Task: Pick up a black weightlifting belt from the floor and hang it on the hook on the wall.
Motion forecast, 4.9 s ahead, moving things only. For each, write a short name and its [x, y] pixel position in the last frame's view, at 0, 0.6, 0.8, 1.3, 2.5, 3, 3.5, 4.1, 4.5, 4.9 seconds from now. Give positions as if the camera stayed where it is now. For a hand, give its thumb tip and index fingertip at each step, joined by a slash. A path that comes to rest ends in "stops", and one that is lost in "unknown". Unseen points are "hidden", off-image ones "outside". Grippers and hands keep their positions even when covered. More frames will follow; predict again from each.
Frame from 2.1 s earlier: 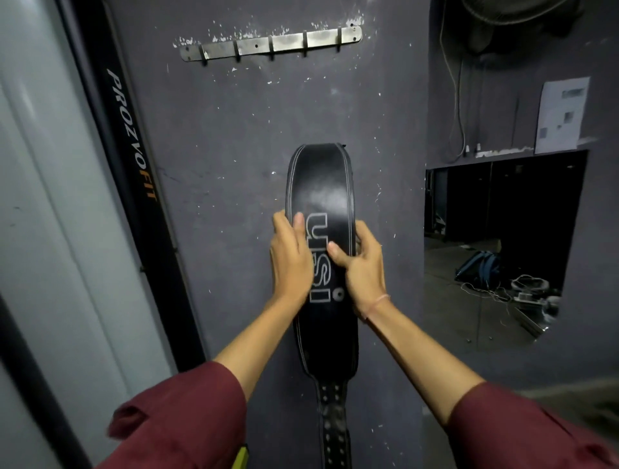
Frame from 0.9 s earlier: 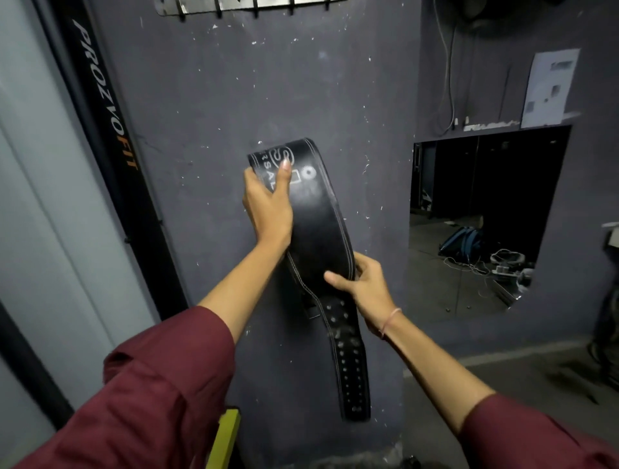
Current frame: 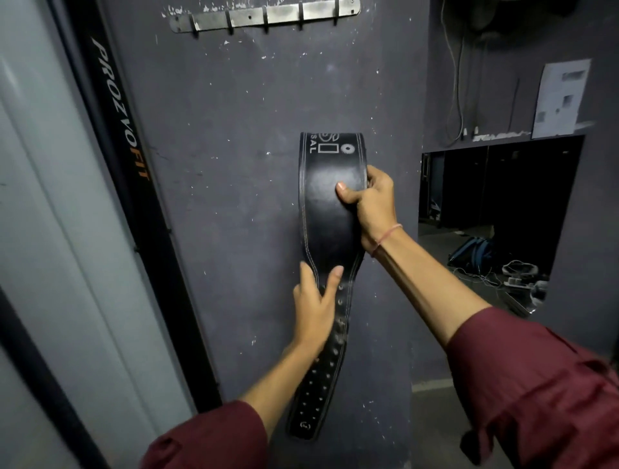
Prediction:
black leather USI weightlifting belt: [329, 189] [329, 238] [323, 242] [324, 238] [335, 282] [334, 269] [347, 289] [340, 328] [328, 317] [339, 340]
left hand: [337, 265]/[313, 251] [315, 188]/[304, 202] [306, 193]/[298, 201] [299, 199]/[303, 205] [335, 221]/[334, 210] [330, 202]/[327, 190] [321, 168]/[318, 184] [324, 169]/[330, 169] [317, 158]/[323, 166] [308, 179]/[318, 198]
right hand: [336, 193]/[339, 182] [334, 250]/[334, 233] [339, 315]/[336, 295] [323, 213]/[324, 199] [340, 264]/[340, 249] [340, 277]/[342, 261] [338, 239]/[344, 213] [337, 239]/[338, 228] [334, 272]/[330, 264] [337, 290]/[332, 274]

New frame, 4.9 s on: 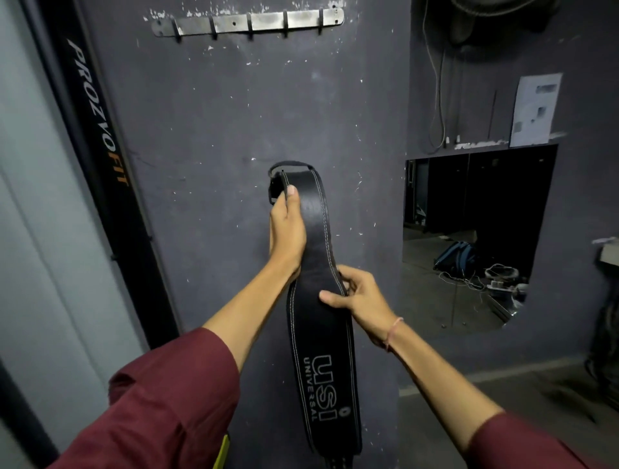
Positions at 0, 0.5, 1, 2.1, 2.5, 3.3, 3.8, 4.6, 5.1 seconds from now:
black leather USI weightlifting belt: [323, 348] [331, 338] [356, 333] [319, 351] [322, 346] [347, 348] [350, 359] [338, 358] [336, 351]
left hand: [292, 185]/[302, 204] [321, 205]/[319, 213] [355, 291]/[343, 289] [299, 179]/[302, 180] [287, 174]/[290, 177] [332, 275]/[329, 285] [296, 163]/[315, 178] [305, 160]/[313, 175] [300, 171]/[305, 162]
right hand: [321, 297]/[317, 280] [326, 188]/[319, 188] [345, 186]/[345, 193] [316, 259]/[313, 256] [324, 334]/[321, 315] [340, 183]/[337, 176] [335, 229]/[331, 223] [343, 176]/[332, 184] [339, 152]/[341, 180]

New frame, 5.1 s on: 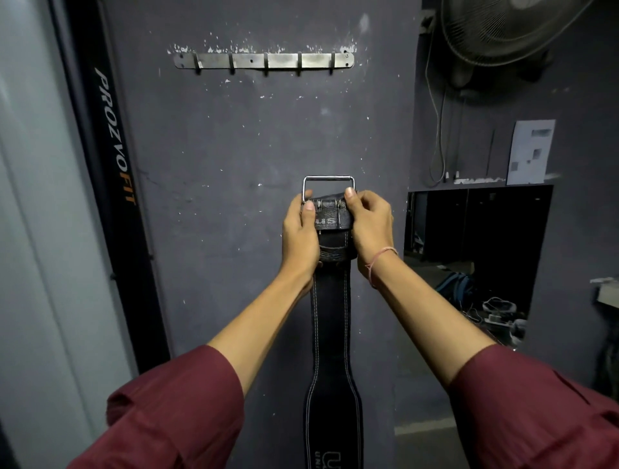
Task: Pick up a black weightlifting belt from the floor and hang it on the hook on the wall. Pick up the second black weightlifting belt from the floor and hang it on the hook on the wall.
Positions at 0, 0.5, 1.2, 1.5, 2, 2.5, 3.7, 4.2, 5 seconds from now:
black leather USI weightlifting belt: [333, 387] [222, 314] [324, 199] [338, 173] [339, 173] [330, 183] [328, 136] stops
left hand: [308, 203]/[314, 195] [281, 187]/[291, 194] [306, 105]/[316, 115] [313, 68]/[319, 81] [315, 72]/[322, 81] [320, 134]/[315, 130] outside outside outside
right hand: [347, 187]/[347, 214] [329, 186]/[317, 181] [345, 104]/[336, 117] [350, 65]/[350, 82] [351, 71]/[354, 89] [338, 137]/[342, 129] outside outside outside

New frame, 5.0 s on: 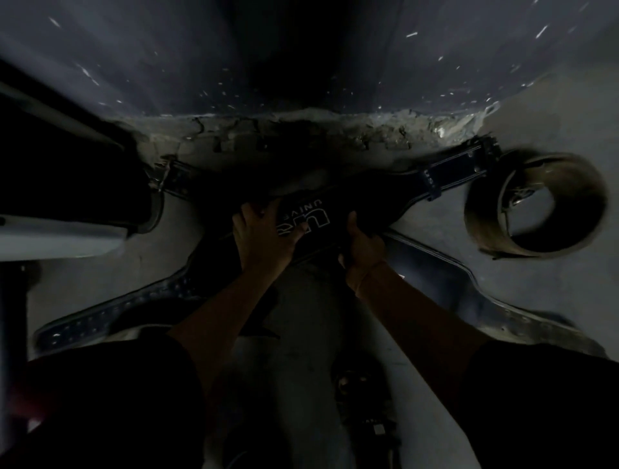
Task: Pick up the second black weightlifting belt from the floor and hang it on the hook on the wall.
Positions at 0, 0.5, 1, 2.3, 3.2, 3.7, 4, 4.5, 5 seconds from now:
left hand: [303, 224]/[274, 199] [358, 185]/[314, 172] unknown
right hand: [347, 212]/[346, 220] [454, 200]/[441, 193] unknown

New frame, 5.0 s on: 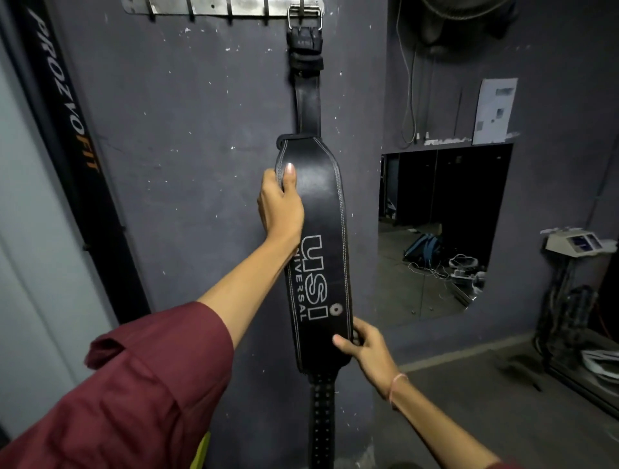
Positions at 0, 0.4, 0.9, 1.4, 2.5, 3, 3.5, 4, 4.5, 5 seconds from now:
black leather USI weightlifting belt: [317, 266] [320, 259] [320, 242] [321, 246] [316, 254] [330, 285] [318, 308] [320, 328] [344, 340] [317, 365]
left hand: [286, 167]/[286, 190] [287, 162]/[289, 181] [326, 284]/[308, 276] [322, 228]/[313, 229] [297, 237]/[302, 241] [315, 246]/[306, 239] [307, 239]/[307, 237] [316, 234]/[314, 238] [312, 230]/[320, 232] [306, 231]/[310, 228]
right hand: [333, 338]/[330, 320] [323, 245]/[324, 225] [324, 209]/[323, 200] [326, 294]/[327, 273] [313, 221]/[314, 214] [330, 285]/[330, 266] [322, 343]/[323, 316] [322, 268]/[331, 251] [331, 277]/[334, 269] [321, 334]/[320, 312]

